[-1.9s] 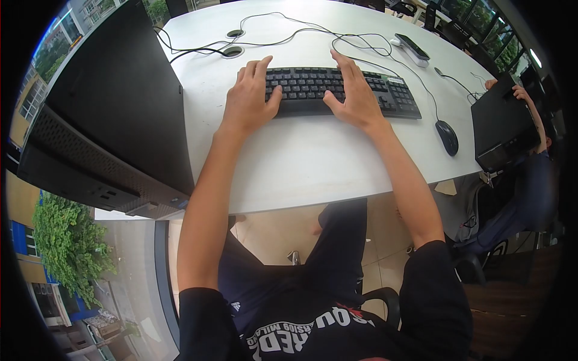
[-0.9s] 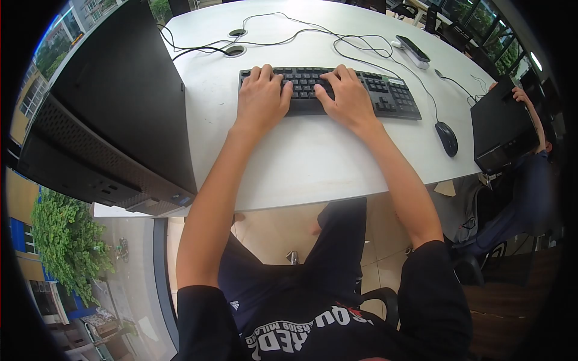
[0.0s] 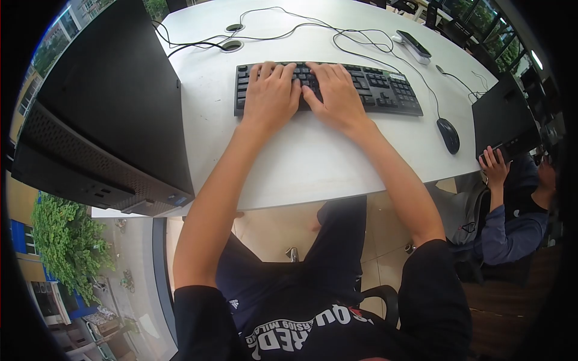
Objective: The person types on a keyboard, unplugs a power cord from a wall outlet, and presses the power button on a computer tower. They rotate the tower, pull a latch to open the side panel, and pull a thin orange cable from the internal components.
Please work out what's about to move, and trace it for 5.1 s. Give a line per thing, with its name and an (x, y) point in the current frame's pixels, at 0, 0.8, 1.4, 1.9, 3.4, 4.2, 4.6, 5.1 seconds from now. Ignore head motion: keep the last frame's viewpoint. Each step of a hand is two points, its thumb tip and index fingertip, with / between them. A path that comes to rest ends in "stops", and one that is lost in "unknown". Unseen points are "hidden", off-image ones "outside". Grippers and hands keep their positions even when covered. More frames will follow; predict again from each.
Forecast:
left hand: (298, 83)/(293, 70) (249, 84)/(263, 52) (239, 86)/(256, 46) (262, 89)/(275, 59) (296, 73)/(283, 78) (258, 81)/(273, 68) (243, 87)/(261, 66) (260, 91)/(276, 77)
right hand: (305, 90)/(311, 67) (355, 84)/(348, 51) (358, 84)/(351, 51) (358, 87)/(345, 51) (319, 76)/(333, 81) (374, 70)/(361, 53) (370, 72)/(358, 55) (365, 82)/(350, 58)

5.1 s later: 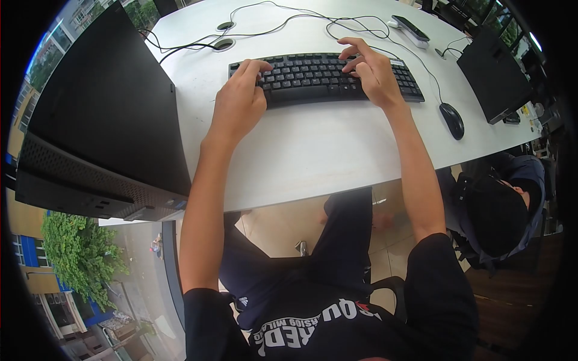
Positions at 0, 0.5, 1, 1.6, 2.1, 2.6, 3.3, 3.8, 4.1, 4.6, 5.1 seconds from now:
left hand: (251, 86)/(266, 70) (254, 90)/(272, 73) (276, 88)/(278, 84) (290, 77)/(279, 81) (286, 78)/(295, 76) (245, 88)/(265, 65) (246, 92)/(267, 64) (259, 98)/(285, 74) (267, 97)/(288, 78) (287, 93)/(288, 88) (294, 96)/(291, 83)
right hand: (359, 68)/(342, 44) (353, 70)/(335, 60) (323, 79)/(331, 81) (323, 73)/(326, 72) (359, 59)/(341, 50) (357, 63)/(338, 50) (350, 73)/(328, 54) (349, 73)/(323, 55) (342, 75)/(324, 71) (320, 82)/(323, 86) (312, 77)/(325, 71)

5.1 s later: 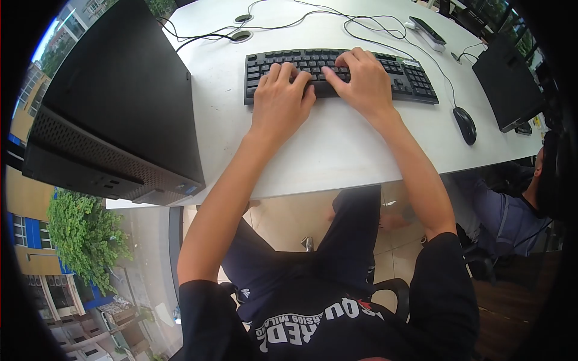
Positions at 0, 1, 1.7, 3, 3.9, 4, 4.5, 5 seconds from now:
black computer tower: (118, 108) (118, 108) (133, 127) stops
left hand: (310, 89)/(307, 76) (290, 183)/(279, 145) (82, 186)/(50, 152) (74, 181)/(26, 146) (73, 182)/(25, 152) (72, 184)/(26, 154) (52, 178)/(26, 151) (47, 180)/(29, 148)
right hand: (328, 71)/(341, 67) (341, 141)/(345, 109) (363, 181)/(361, 156) (363, 179)/(362, 154) (363, 183)/(360, 158) stops

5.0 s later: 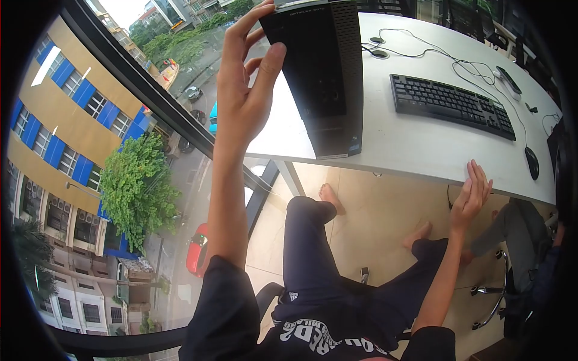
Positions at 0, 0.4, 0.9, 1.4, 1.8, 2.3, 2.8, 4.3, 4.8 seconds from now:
left hand: (277, 43)/(264, 10) (300, 79)/(257, 8) (302, 94)/(262, 3) (293, 74)/(258, 6) (286, 68)/(256, 5) (294, 68)/outside (286, 69)/(259, 5) (300, 70)/(270, 10) (311, 59)/(267, 8)

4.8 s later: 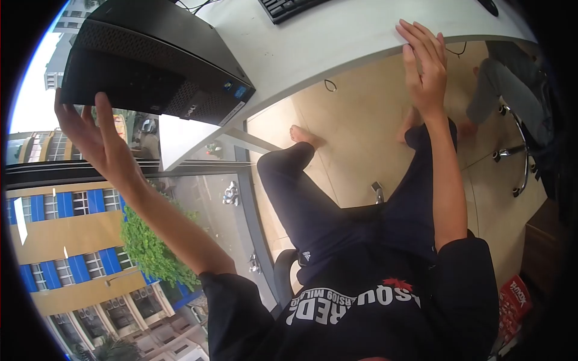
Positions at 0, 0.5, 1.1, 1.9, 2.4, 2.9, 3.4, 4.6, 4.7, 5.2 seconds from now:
black computer tower: (158, 68) (157, 65) (143, 66) (125, 86) (104, 88) (83, 94) (106, 95) (107, 93) stops
left hand: (106, 88)/(66, 87) (115, 103)/(116, 92) (71, 102)/(64, 83) (70, 105)/(67, 83) (78, 100)/(65, 85) (76, 112)/(65, 99) (81, 105)/(69, 89) (71, 104)/(66, 87) stops
right hand: (411, 48)/(403, 29) (411, 66)/(406, 38) (410, 68)/(407, 38) (393, 63)/(392, 31) (78, 59)/(76, 42) (80, 58)/(72, 49) (83, 39)/(83, 37) (73, 48)/(77, 42) stops

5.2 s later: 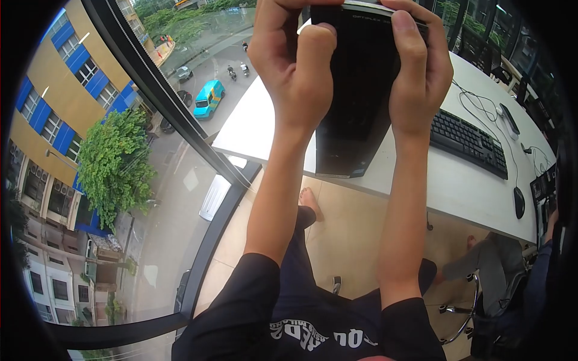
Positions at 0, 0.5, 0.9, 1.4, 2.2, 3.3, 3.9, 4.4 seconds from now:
black computer tower: (359, 85) (359, 86) (359, 86) (359, 85) (359, 94) (350, 120) (354, 108) (358, 100)
left hand: (316, 27)/(327, 0) (318, 25)/(330, 1) (319, 31)/(329, 2) (321, 27)/(330, 2) (324, 23)/outside (315, 88)/(321, 67) (311, 78)/(316, 102) (310, 71)/(326, 74)
right hand: (404, 18)/(391, 5) (407, 17)/(390, 3) (405, 17)/(388, 3) (379, 23)/(392, 4) (359, 28)/(392, 0) (378, 252)/(379, 249) (390, 222)/(390, 221) (386, 229)/(385, 227)

